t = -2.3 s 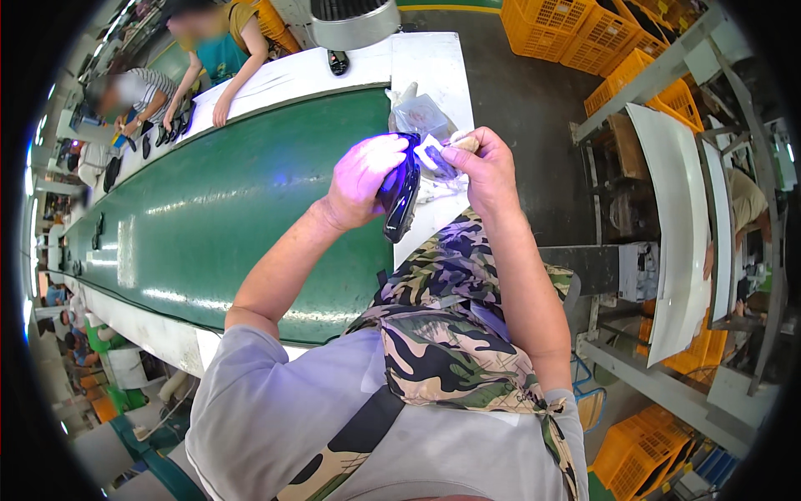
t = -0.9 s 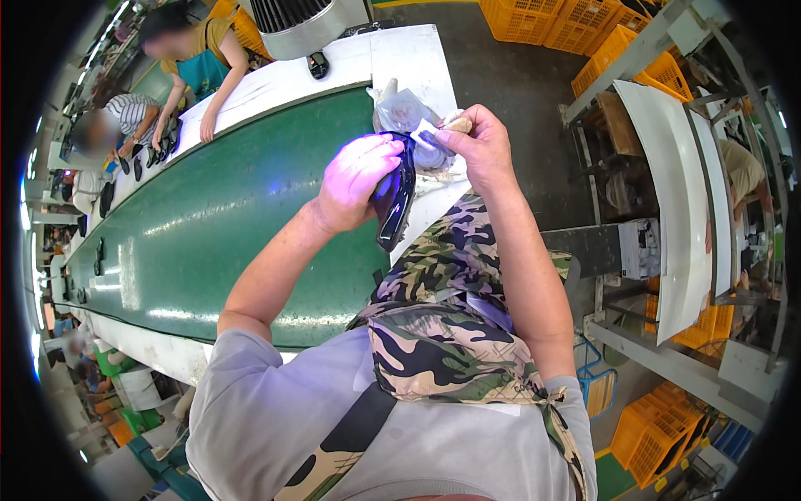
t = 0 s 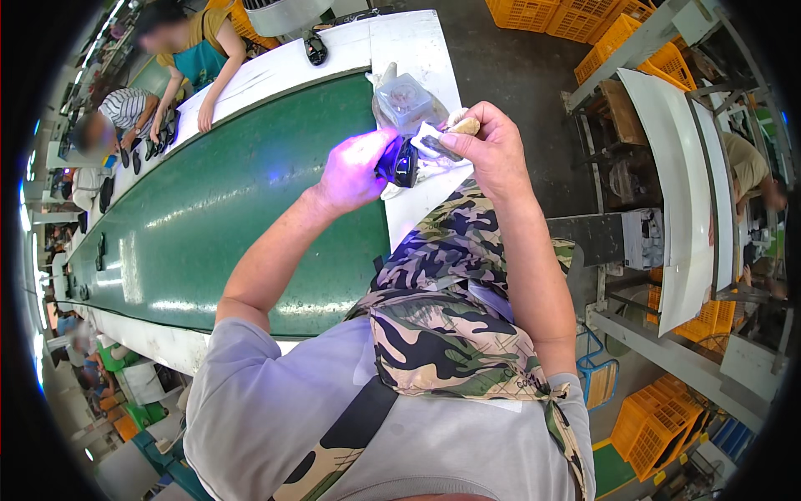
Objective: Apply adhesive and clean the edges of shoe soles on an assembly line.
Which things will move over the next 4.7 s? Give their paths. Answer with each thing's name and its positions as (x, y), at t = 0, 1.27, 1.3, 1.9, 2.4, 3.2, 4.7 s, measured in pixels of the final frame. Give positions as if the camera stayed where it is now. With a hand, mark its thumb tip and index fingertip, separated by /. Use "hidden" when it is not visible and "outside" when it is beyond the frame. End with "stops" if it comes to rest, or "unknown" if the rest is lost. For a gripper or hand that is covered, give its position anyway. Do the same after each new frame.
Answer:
glossy black heeled shoe: (397, 162) (395, 193) (394, 193) (390, 177) (395, 190) (392, 203) (403, 193)
white wiping pad with yellowish rubber lump: (442, 137) (437, 145) (437, 146) (428, 167) (433, 174) (436, 186) (436, 166)
left hand: (388, 165)/(397, 134) (391, 207)/(402, 191) (392, 204)/(402, 190) (391, 169)/(404, 166) (395, 172)/(406, 180) (382, 179)/(403, 191) (382, 177)/(415, 181)
right hand: (444, 136)/(459, 129) (438, 146)/(454, 140) (437, 148)/(452, 141) (429, 169)/(444, 161) (434, 180)/(449, 171) (437, 196)/(456, 186) (437, 165)/(449, 159)

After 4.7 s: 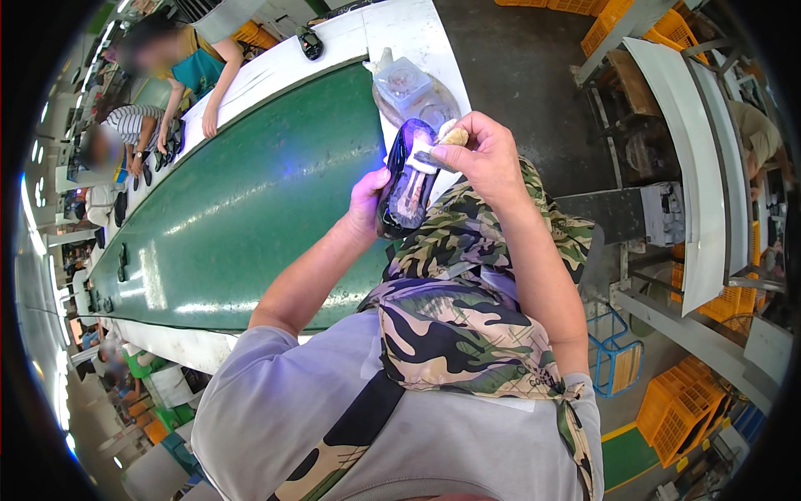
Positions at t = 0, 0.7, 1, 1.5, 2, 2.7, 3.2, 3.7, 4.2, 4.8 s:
glossy black heeled shoe: (405, 179) (407, 183) (419, 188) (426, 188) (427, 187) (425, 179) (428, 176) (427, 166) (435, 162) (478, 156)
white wiping pad with yellowish rubber lump: (436, 149) (436, 158) (454, 120) (463, 129) (449, 177) (474, 140) (463, 144) (453, 170) (457, 185) (573, 161)
left hand: (381, 165)/(418, 166) (385, 175)/(421, 170) (392, 186)/(433, 167) (404, 186)/(443, 171) (408, 176)/(442, 168) (398, 172)/(439, 168) (405, 165)/(441, 161) (409, 153)/(441, 149) (415, 152)/(448, 150) (464, 131)/(491, 135)
right hand: (437, 148)/(449, 140) (442, 163)/(463, 158) (457, 128)/(473, 126) (468, 136)/(486, 134) (457, 182)/(477, 176) (474, 146)/(493, 148) (461, 149)/(479, 148) (454, 182)/(474, 177) (465, 181)/(480, 174) (574, 165)/(582, 170)

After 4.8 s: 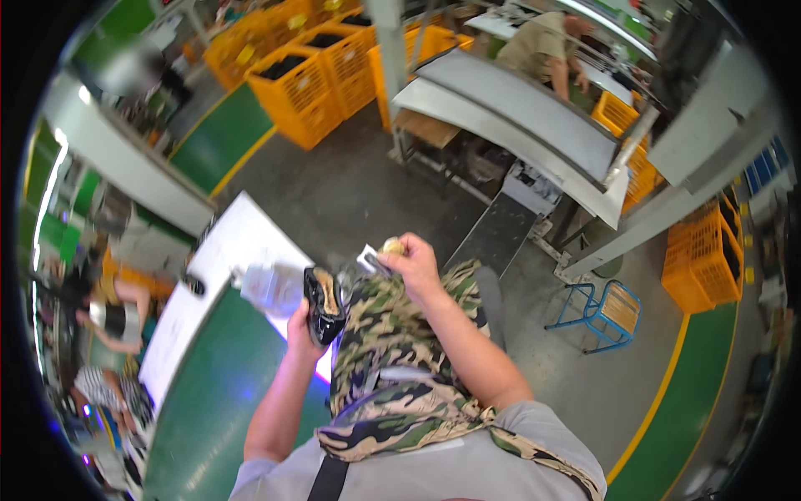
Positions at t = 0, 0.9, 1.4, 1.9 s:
glossy black heeled shoe: (324, 304) (497, 113) (535, 106) hidden
white wiping pad with yellowish rubber lump: (379, 256) (432, 243) stops
left hand: (302, 297)/(325, 283) (501, 103)/(499, 107) (540, 105)/(530, 103) (546, 116)/(537, 101)
right hand: (382, 257)/(392, 254) (439, 241)/(440, 243) stops

